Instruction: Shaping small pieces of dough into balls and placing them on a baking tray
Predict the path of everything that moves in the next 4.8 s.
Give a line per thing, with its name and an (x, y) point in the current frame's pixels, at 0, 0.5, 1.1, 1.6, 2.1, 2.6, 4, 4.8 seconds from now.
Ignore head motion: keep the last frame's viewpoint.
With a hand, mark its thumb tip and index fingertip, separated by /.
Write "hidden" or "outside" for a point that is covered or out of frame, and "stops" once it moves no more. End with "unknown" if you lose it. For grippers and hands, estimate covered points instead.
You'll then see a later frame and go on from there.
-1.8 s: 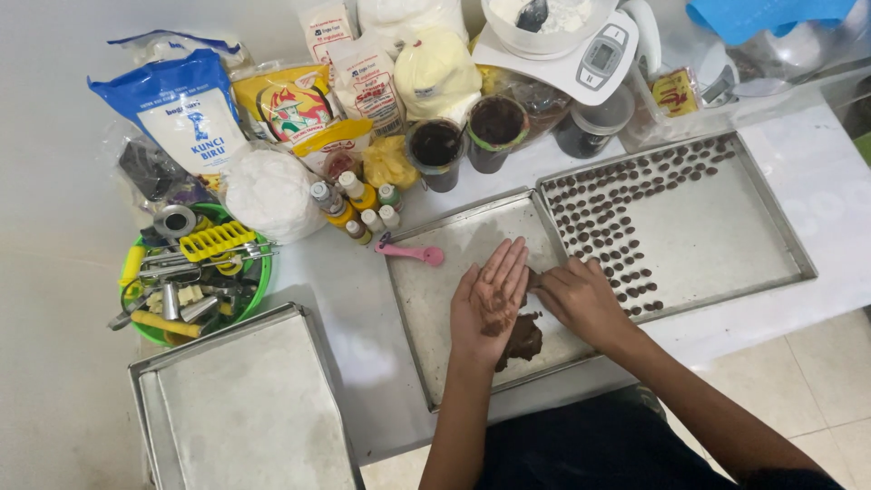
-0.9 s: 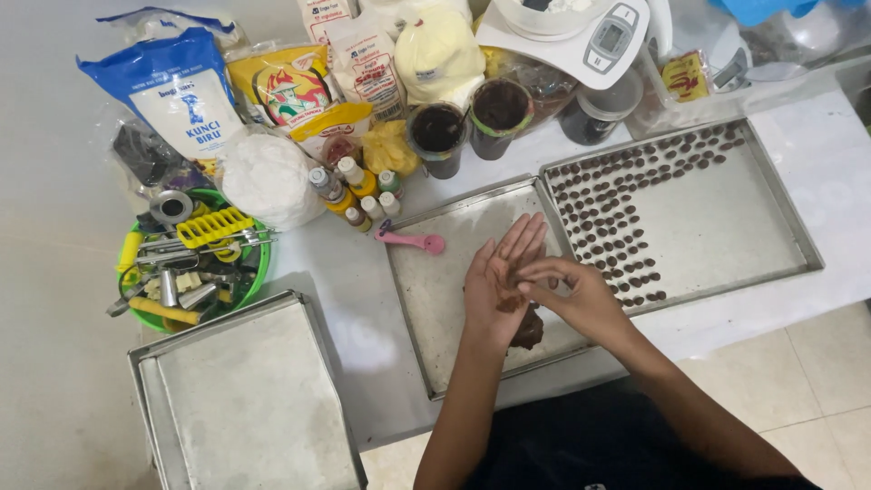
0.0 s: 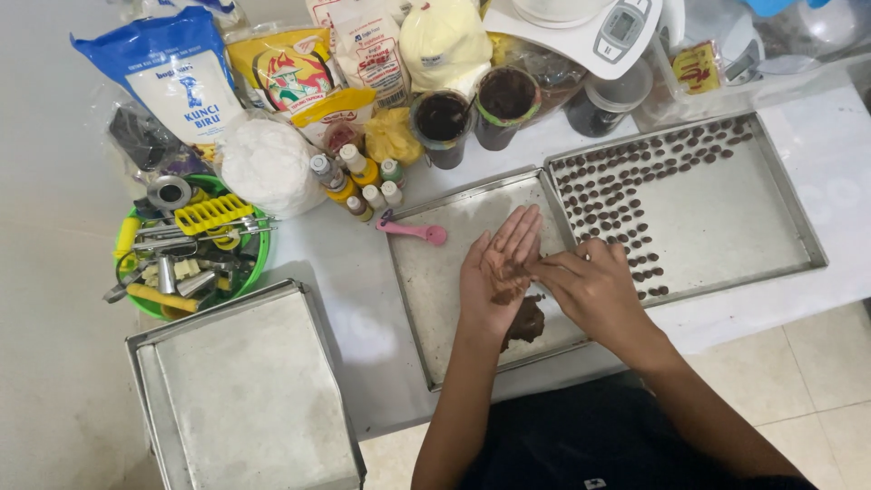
small brown dough ball: (525, 269) (524, 273) (488, 268) (482, 269) (491, 274) hidden hidden hidden
left hand: (492, 229)/(522, 208) (487, 232)/(516, 206) (466, 235)/(493, 207) (460, 236)/(484, 207) (475, 236)/(506, 208) (476, 236)/(507, 208) (486, 232)/(521, 212) (490, 230)/(527, 208)
right hand: (540, 272)/(532, 273) (530, 274)/(528, 269) (547, 262)/(538, 256) (534, 269)/(524, 261) (500, 303)/(493, 262) (509, 340)/(488, 303) (508, 313)/(496, 265) (513, 355)/(487, 304)

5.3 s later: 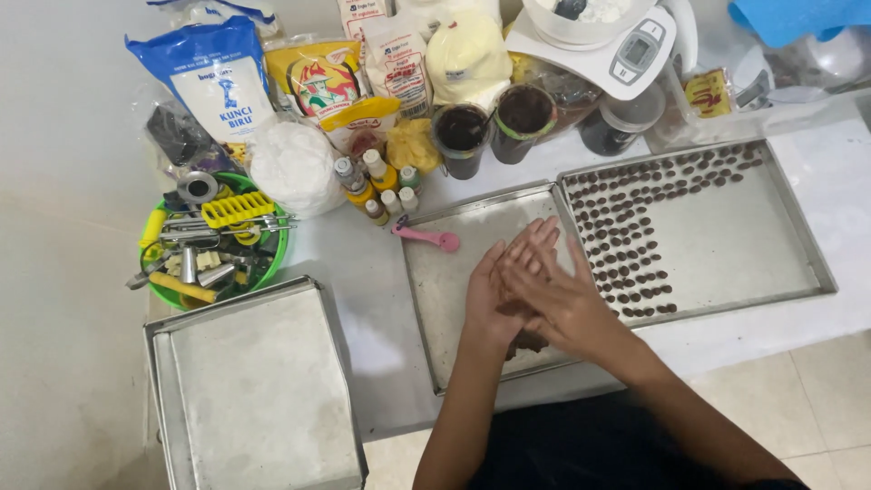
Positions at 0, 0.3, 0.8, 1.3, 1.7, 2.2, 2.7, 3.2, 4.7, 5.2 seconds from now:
small brown dough ball: hidden hidden hidden (510, 287) (601, 237) (752, 185) (745, 182) stops
left hand: (505, 238)/(539, 223) (504, 238)/(539, 219) (497, 240)/(529, 216) (502, 240)/(536, 218) (503, 243)/(539, 225) (490, 248)/(516, 226) (487, 249)/(511, 226) (483, 250)/(508, 227) (442, 230)/(477, 206) (434, 205)/(472, 189)
right hand: (521, 333)/(501, 272) (523, 330)/(498, 272) (524, 322)/(508, 272) (520, 302)/(516, 285) (596, 251)/(603, 236) (756, 187)/(757, 182) (756, 180)/(756, 175) (775, 188)/(771, 176) (523, 287)/(532, 273) (524, 285)/(530, 279)

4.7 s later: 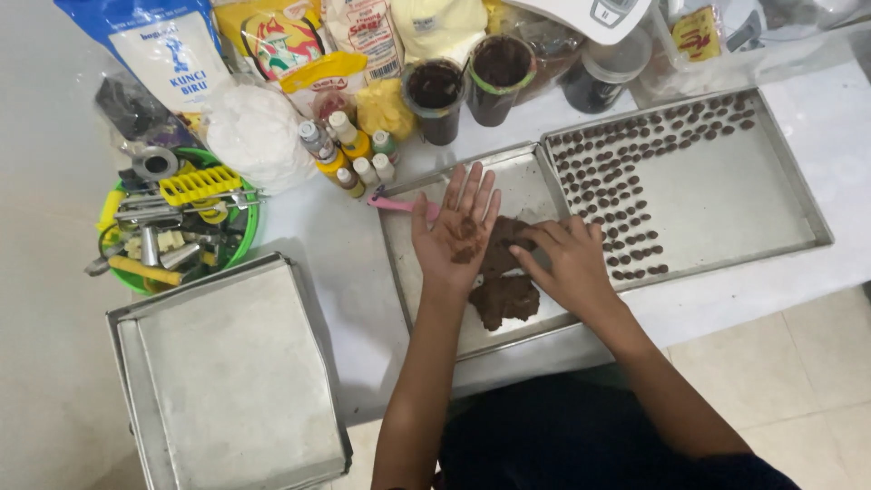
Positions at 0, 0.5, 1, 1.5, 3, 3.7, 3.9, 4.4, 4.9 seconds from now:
small brown dough ball: hidden hidden hidden hidden hidden (522, 239) (520, 244) (521, 238) (442, 219)
left hand: (423, 193)/(460, 166) (412, 164)/(453, 147) (408, 171)/(446, 156) (407, 170)/(443, 156) (411, 169)/(445, 159) (413, 173)/(442, 164) (412, 173)/(442, 165) (414, 173)/(445, 165) (425, 172)/(467, 160)
right hand: (513, 252)/(522, 237) (514, 250)/(520, 244) (520, 248)/(525, 243) (523, 246)/(523, 241) (524, 255)/(522, 243) (523, 248)/(522, 236) (522, 254)/(521, 239) (525, 246)/(523, 239) (452, 220)/(444, 215)

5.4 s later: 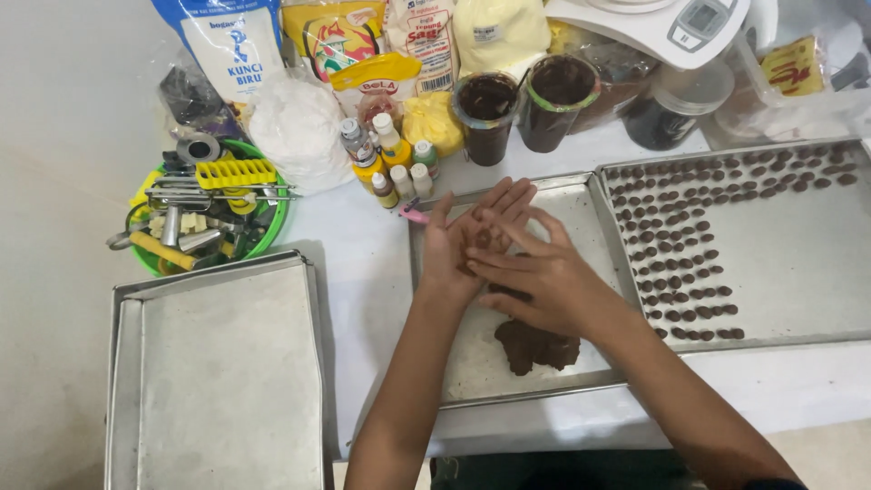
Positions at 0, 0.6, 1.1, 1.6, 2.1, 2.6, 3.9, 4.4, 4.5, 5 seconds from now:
small brown dough ball: (482, 240) (485, 237) (481, 232) (481, 231) hidden hidden (472, 250) (639, 205) (706, 191) (719, 212)
left hand: (451, 191)/(513, 180) (460, 188)/(520, 178) (473, 183)/(522, 174) (469, 186)/(522, 172) (473, 184)/(521, 177) (471, 182)/(525, 169) (473, 189)/(527, 177) stops
right hand: (476, 300)/(470, 266) (471, 297)/(458, 252) (491, 257)/(484, 221) (472, 304)/(460, 256) (477, 263)/(475, 214) (490, 283)/(481, 248) (476, 263)/(474, 243) (640, 217)/(644, 196) (710, 194)/(710, 192) (752, 221)/(718, 212)

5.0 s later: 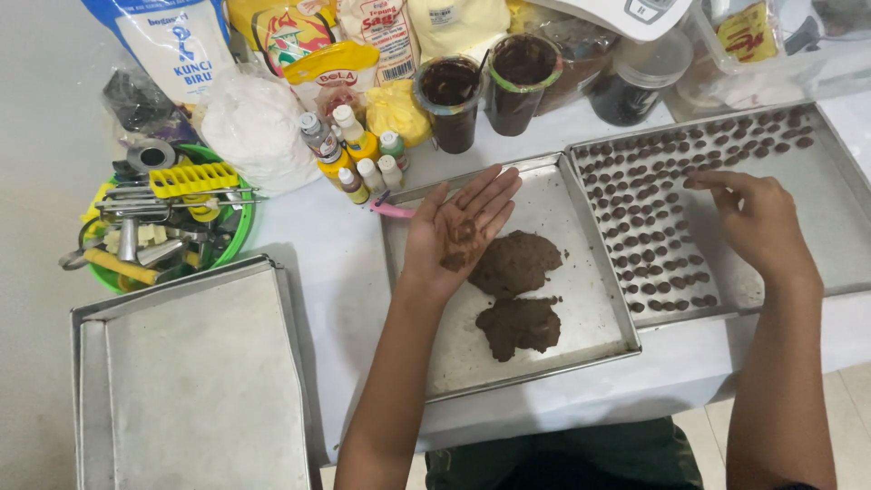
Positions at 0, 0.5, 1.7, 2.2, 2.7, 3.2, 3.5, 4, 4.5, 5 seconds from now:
small brown dough ball: hidden hidden hidden hidden hidden (551, 255) (554, 242) (478, 221) (462, 223) (457, 225)
left hand: (448, 181)/(499, 170) (447, 181)/(495, 168) (446, 178)/(493, 167) (446, 178)/(493, 166) (445, 178)/(492, 162) (443, 178)/(492, 161) (443, 179)/(490, 162) (442, 179)/(490, 161) (445, 184)/(491, 163) (438, 182)/(482, 162)
right hand: (721, 190)/(688, 183) (737, 213)/(687, 189) (741, 208)/(691, 180) (598, 240)/(582, 212) (551, 276)/(550, 245) (555, 266)/(555, 252) (556, 250)/(557, 243) (496, 228)/(484, 220) (470, 227)/(465, 213) (520, 208)/(495, 200)

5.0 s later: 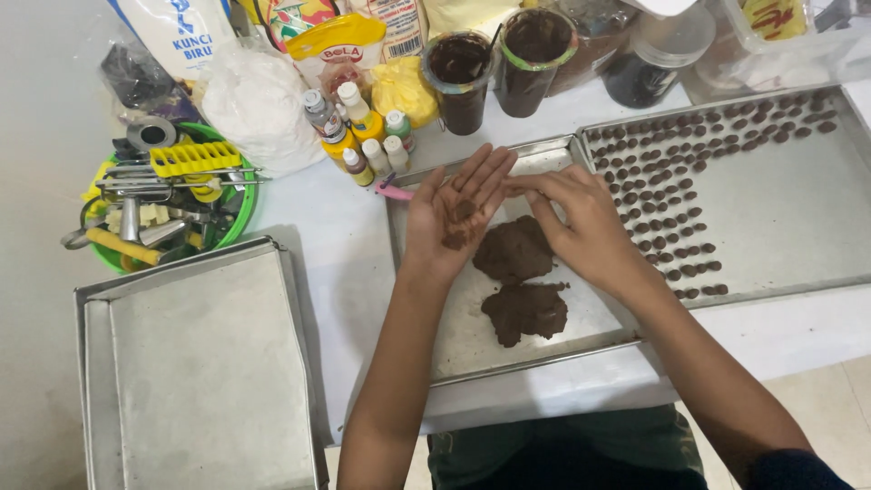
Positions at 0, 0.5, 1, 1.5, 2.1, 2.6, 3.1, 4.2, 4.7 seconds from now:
small brown dough ball: (464, 210) (459, 201) (443, 193) (454, 214) (455, 225) (459, 223) hidden hidden hidden
left hand: (446, 166)/(491, 144) (444, 159)/(483, 136) (431, 153)/(469, 131) (448, 172)/(489, 157) (453, 174)/(501, 165) (463, 173)/(508, 165) (458, 165)/(508, 176) (456, 164)/(519, 171) (448, 169)/(508, 169)
right hand: (531, 193)/(505, 184) (503, 264)/(504, 248) (500, 256)/(506, 246) (501, 230)/(498, 222) (470, 241)/(457, 215) (471, 262)/(464, 236) (475, 284)/(452, 223) (492, 285)/(467, 237) (474, 289)/(451, 240)

